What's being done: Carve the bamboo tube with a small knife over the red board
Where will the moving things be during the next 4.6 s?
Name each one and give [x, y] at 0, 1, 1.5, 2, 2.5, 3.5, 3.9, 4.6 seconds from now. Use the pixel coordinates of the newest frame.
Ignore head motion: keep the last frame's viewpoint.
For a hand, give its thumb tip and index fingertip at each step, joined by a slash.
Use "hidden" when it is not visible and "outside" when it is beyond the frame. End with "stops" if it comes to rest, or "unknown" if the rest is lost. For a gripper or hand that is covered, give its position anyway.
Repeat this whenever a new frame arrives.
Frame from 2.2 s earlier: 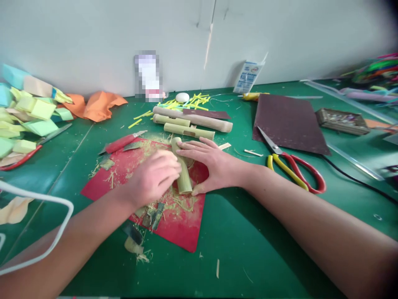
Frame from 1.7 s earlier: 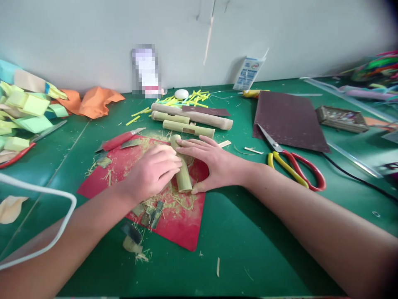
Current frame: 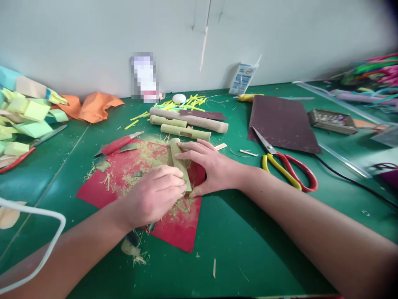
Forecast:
left hand: [178, 184]/[186, 183] [182, 182]/[188, 183] [182, 180]/[187, 179] [184, 196]/[193, 196] [180, 178]/[187, 175] [181, 186]/[191, 185] [178, 179]/[186, 178] [179, 185]/[189, 184]

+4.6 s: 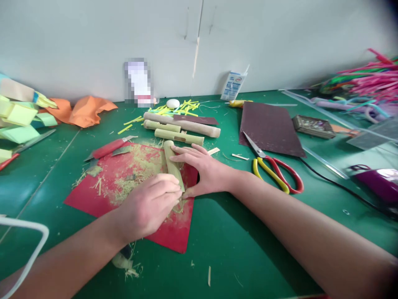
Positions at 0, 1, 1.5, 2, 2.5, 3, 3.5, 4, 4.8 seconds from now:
small knife blade: hidden [161, 174] [167, 184] hidden hidden hidden hidden hidden hidden
left hand: [172, 190]/[183, 189] [167, 177]/[168, 173] [168, 185]/[177, 177] [171, 193]/[179, 187] [170, 186]/[178, 183] [173, 189]/[182, 186] [172, 186]/[180, 188] [170, 184]/[179, 183] [172, 188]/[180, 188]

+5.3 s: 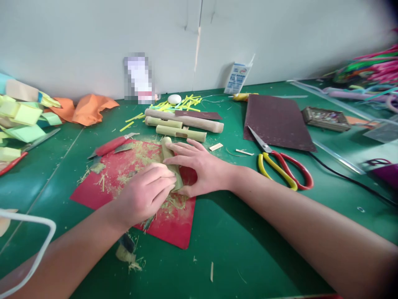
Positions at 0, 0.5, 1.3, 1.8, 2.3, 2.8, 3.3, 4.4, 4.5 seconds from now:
notched green bamboo tube: [172, 164] [175, 166] [171, 168] [170, 168] [170, 168] [170, 168] [168, 167] [172, 172] [173, 173]
left hand: [171, 184]/[179, 181] [175, 187]/[183, 185] [173, 191]/[182, 190] [174, 194]/[184, 192] [173, 192]/[182, 191] [177, 196]/[187, 195] [174, 198]/[184, 194] [164, 170]/[171, 166] [164, 170]/[170, 167]
right hand: [183, 191]/[165, 163] [187, 194]/[166, 159] [187, 195]/[160, 166] [187, 194]/[160, 166] [187, 194]/[159, 167] [183, 201]/[168, 154] [185, 196]/[167, 156] [184, 200]/[168, 157] [184, 202]/[169, 159]

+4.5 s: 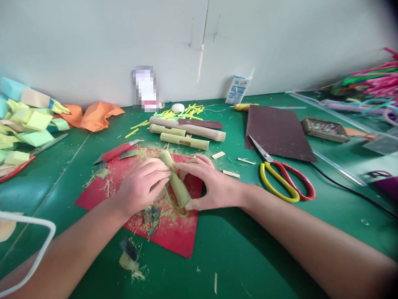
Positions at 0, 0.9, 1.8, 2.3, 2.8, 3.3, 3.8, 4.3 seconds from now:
notched green bamboo tube: [176, 180] [175, 174] [175, 174] [180, 169] stops
small knife blade: hidden hidden hidden [156, 172] [156, 172] [169, 177] [184, 194] [182, 188]
left hand: [168, 178]/[174, 174] [175, 189]/[184, 188] [171, 186]/[181, 180] [163, 170]/[168, 167] [164, 171]/[166, 165] [168, 177]/[173, 176] [177, 195]/[186, 192] [176, 194]/[184, 191]
right hand: [187, 210]/[172, 166] [186, 201]/[178, 179] [190, 195]/[175, 159] [186, 196]/[178, 166] [182, 200]/[175, 168] [185, 194]/[179, 171] [189, 195]/[181, 175] [189, 195]/[179, 177]

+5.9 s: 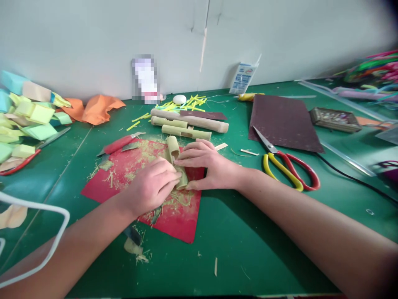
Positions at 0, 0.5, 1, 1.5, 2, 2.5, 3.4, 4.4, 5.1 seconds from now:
left hand: [177, 184]/[185, 182] [178, 185]/[186, 182] [175, 189]/[185, 186] [174, 184]/[182, 180] [176, 189]/[184, 187] [173, 184]/[180, 181] [172, 185]/[179, 183] [173, 193]/[182, 192] [171, 188]/[181, 185]
right hand: [187, 189]/[173, 166] [187, 189]/[174, 166] [188, 191]/[173, 172] [186, 195]/[178, 172] [184, 195]/[174, 172] [183, 192]/[168, 158] [184, 193]/[165, 159] [183, 188]/[166, 158] [187, 188]/[168, 162]

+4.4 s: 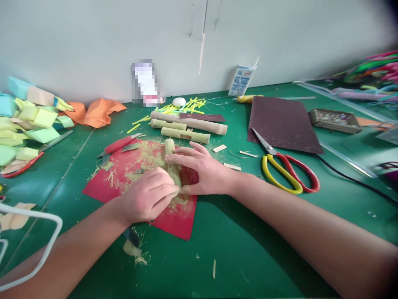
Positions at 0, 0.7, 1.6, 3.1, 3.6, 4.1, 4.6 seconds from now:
right hand: [182, 190]/[164, 160] [185, 190]/[166, 164] [183, 200]/[166, 159] [182, 195]/[167, 157] stops

